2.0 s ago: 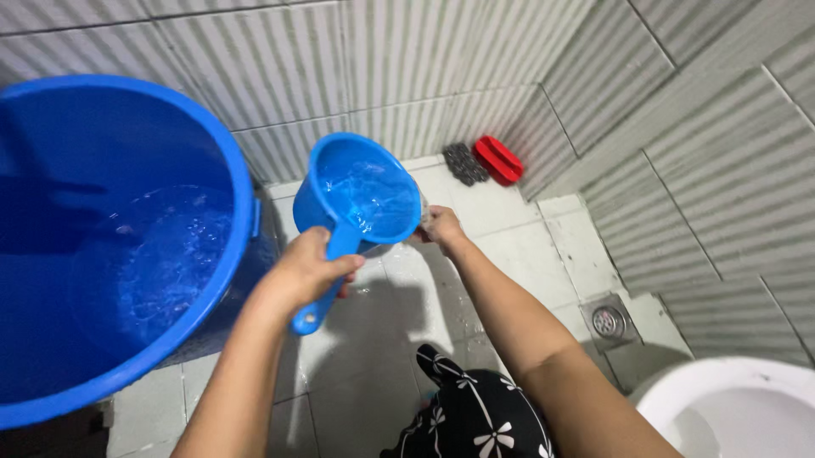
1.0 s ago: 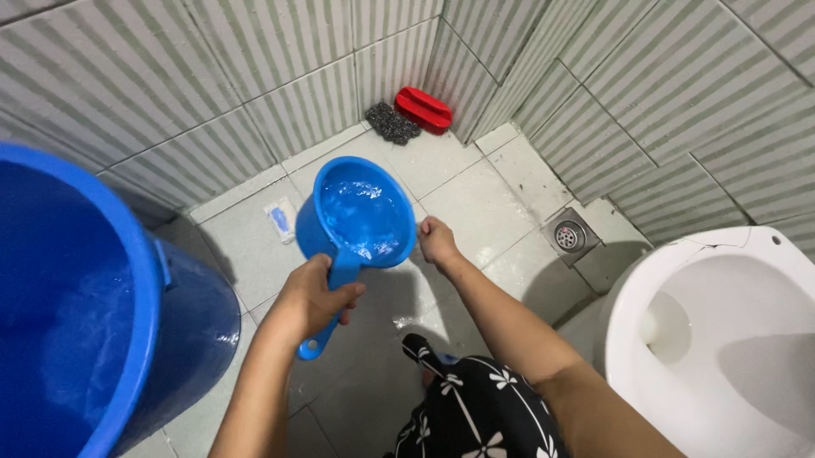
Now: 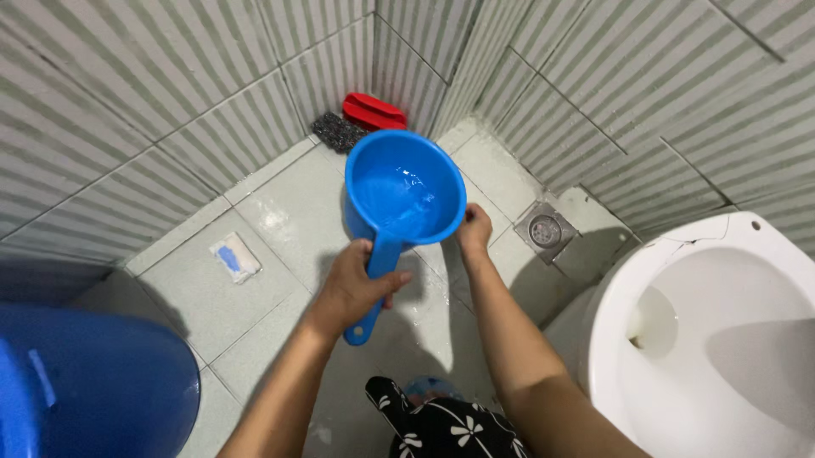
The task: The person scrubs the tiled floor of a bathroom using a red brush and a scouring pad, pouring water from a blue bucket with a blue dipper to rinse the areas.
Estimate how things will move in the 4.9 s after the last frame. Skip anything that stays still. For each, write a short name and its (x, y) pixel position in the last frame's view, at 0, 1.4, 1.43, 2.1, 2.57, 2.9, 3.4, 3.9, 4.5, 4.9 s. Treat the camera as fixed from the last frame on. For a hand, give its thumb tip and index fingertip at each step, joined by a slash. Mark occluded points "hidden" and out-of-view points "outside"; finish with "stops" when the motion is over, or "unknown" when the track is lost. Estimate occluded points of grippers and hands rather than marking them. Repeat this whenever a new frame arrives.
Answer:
blue plastic dipper: (401, 197) (453, 160) (453, 161) (453, 159) (429, 154) (420, 173) (364, 171) (367, 157) (360, 161) (315, 164)
small colorful wrapper scraps: hidden hidden hidden hidden hidden hidden hidden hidden (473, 168) (454, 154)
left hand: (407, 273)/(387, 262) (453, 250)/(436, 219) (453, 249)/(435, 220) (443, 244)/(424, 228) (424, 244)/(404, 229) (415, 261)/(396, 246) (374, 257)/(353, 242) (381, 242)/(360, 225) (381, 237)/(359, 230) (345, 238)/(327, 235)
right hand: (460, 210)/(460, 209) (512, 180)/(520, 188) (518, 183)/(532, 191) (522, 222)/(534, 213) (529, 236)/(533, 235) (526, 228)/(534, 232) (525, 228)/(537, 231) (532, 227)/(538, 226) (483, 158)/(483, 161) (455, 149)/(451, 156)

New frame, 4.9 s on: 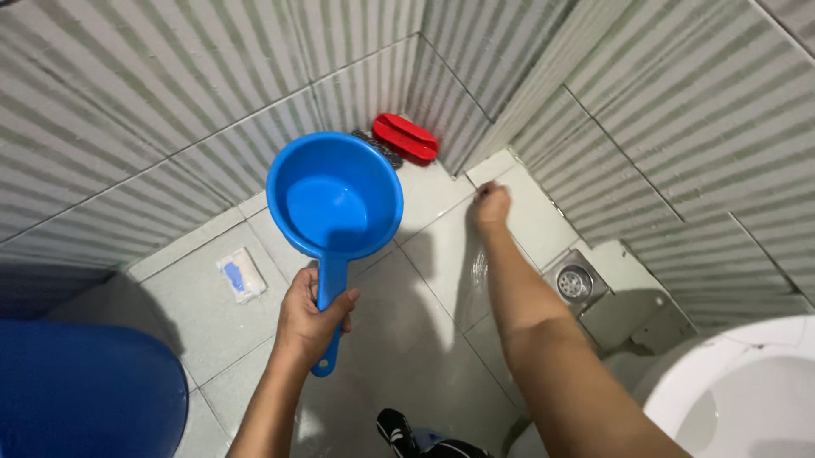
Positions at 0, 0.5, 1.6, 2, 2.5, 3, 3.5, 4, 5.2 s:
blue plastic dipper: (334, 205) (288, 209) (234, 226) (215, 243) (197, 270) (218, 251) (189, 224) outside outside
red scrub brush: (405, 137) (405, 137) (356, 210) (437, 238) (439, 255) stops
small colorful wrapper scraps: (483, 191) (471, 178) hidden hidden (333, 206) (351, 211) hidden hidden (218, 325)
left hand: (356, 290)/(336, 282) (317, 291)/(297, 285) (266, 328)/(244, 319) (251, 347)/(230, 341) (230, 368)/(209, 362) (242, 353)/(224, 342) (182, 396)/(159, 361) outside (204, 349)/(208, 344)
right hand: (484, 186)/(479, 192) (468, 177)/(478, 171) (370, 228)/(370, 228) (442, 230)/(446, 228) (337, 206)/(334, 205) (348, 206)/(356, 194) (310, 188)/(308, 176) (139, 137)/(134, 148) (194, 278)/(180, 344)

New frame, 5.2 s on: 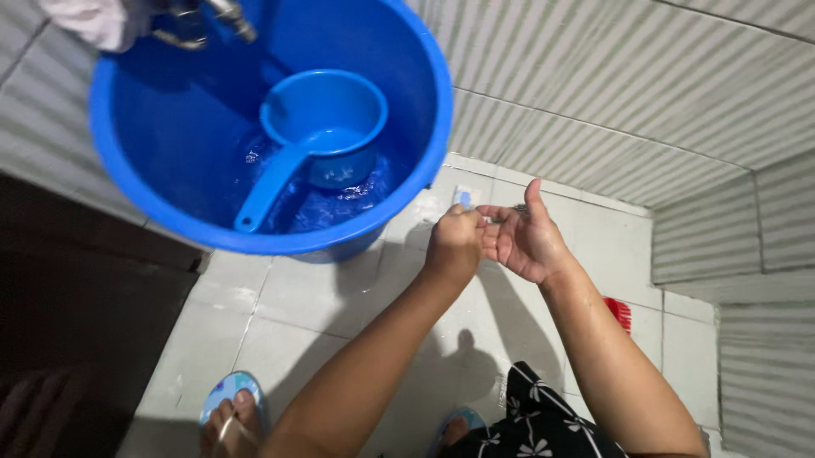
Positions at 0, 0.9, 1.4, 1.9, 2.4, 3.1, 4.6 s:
red scrub brush: (618, 316) (618, 316) (618, 316) (585, 287) (587, 253) (574, 184) (495, 299)
dark steel scouring pad: (533, 218) (533, 218) (533, 218) (533, 218) (524, 226) (470, 264) (453, 296)
small colorful wrapper scraps: (490, 219) (231, 263) (241, 258) stops
left hand: (479, 225)/(481, 224) (219, 269)/(228, 257) (390, 314)/(388, 299) (479, 251)/(482, 227) (513, 250)/(518, 244) (553, 236)/(552, 234) (429, 313)/(421, 305)
right hand: (540, 180)/(474, 211) (438, 234)/(440, 241) (504, 248)/(505, 251) (558, 292)/(614, 282) (564, 272)/(606, 257) (568, 188)/(567, 170) (490, 303)/(511, 286)

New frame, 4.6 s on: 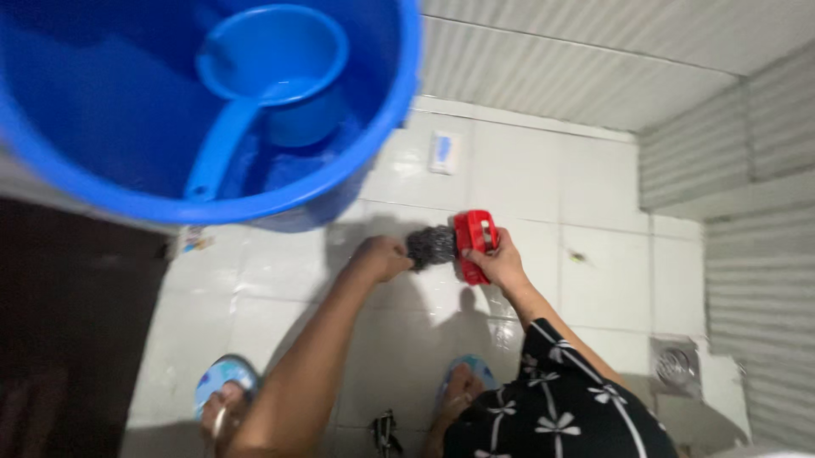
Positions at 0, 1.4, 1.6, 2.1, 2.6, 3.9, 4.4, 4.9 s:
blue plastic dipper: (270, 79) (270, 79) (270, 79) (270, 79) (270, 79) (270, 79) (270, 79) (291, 46)
red scrub brush: (475, 246) (499, 203) (447, 209) (398, 230) (460, 121) (495, 71) (463, 53) (513, 72)
dark steel scouring pad: (432, 246) (439, 329) stops
left hand: (407, 265)/(399, 258) (435, 231)/(435, 235) (337, 239)/(332, 235) (176, 228)/(181, 222) (412, 229)/(409, 214) outside outside (288, 73)/(279, 92)
right hand: (471, 250)/(492, 230) (493, 213)/(507, 197) (447, 219)/(458, 196) (412, 236)/(419, 203) (463, 149)/(475, 116) (489, 90)/(507, 69) (462, 75)/(482, 46) (509, 81)/(531, 58)

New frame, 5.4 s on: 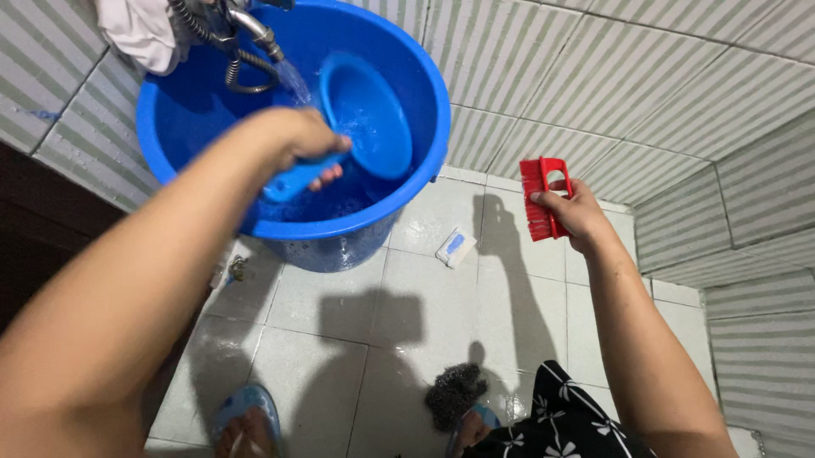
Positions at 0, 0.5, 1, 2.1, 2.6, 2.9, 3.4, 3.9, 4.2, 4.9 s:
blue plastic dipper: (353, 125) (454, 62) (328, 141) (354, 151) stops
red scrub brush: (546, 198) (492, 181) (481, 212) (481, 229) (464, 243) (454, 292) (450, 227) (438, 321) (469, 281) (470, 302)
white and blue soap bar: (455, 247) (455, 247) (455, 247) (448, 270) (459, 357) stops
left hand: (349, 145)/(340, 161) (420, 112)/(403, 128) (326, 151)/(315, 170) (442, 283)/(440, 258) (458, 244)/(469, 220) (455, 269)/(455, 271) (438, 218)/(439, 211) (429, 307)/(438, 300) (458, 287)/(461, 282) (449, 314)/(454, 299)
right hand: (535, 195)/(550, 185) (481, 170)/(502, 163) (476, 206)/(482, 193) (478, 233)/(495, 215) (457, 240)/(453, 229) (452, 275)/(447, 260) (457, 231)/(445, 207) (443, 309)/(442, 295) (472, 280)/(472, 274) (476, 293)/(468, 284)

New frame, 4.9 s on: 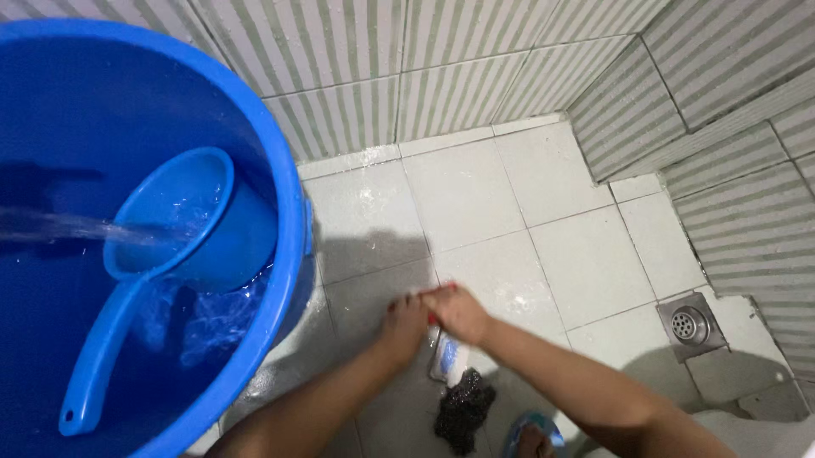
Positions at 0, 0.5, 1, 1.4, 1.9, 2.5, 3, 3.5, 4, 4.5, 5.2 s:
red scrub brush: (436, 305) (393, 309) (395, 319) (438, 240) (482, 224) (475, 240) (494, 207) (474, 208) (503, 237) (473, 254) (452, 215)
left hand: (420, 322)/(420, 302) (384, 334)/(379, 324) (384, 324)/(382, 318) (424, 235)/(426, 230) (472, 214)/(472, 214) (480, 213)/(474, 208) (507, 216)/(507, 206) (478, 237)/(481, 212) (508, 275)/(513, 249) (462, 314)/(468, 282) (347, 183)/(342, 154)
right hand: (437, 300)/(425, 295) (399, 309)/(397, 304) (395, 316)/(378, 303) (437, 243)/(439, 232) (482, 232)/(485, 223) (466, 246)/(472, 241) (507, 209)/(509, 218) (490, 210)/(494, 212) (518, 246)/(521, 235) (481, 274)/(490, 256) (443, 226)/(465, 197)

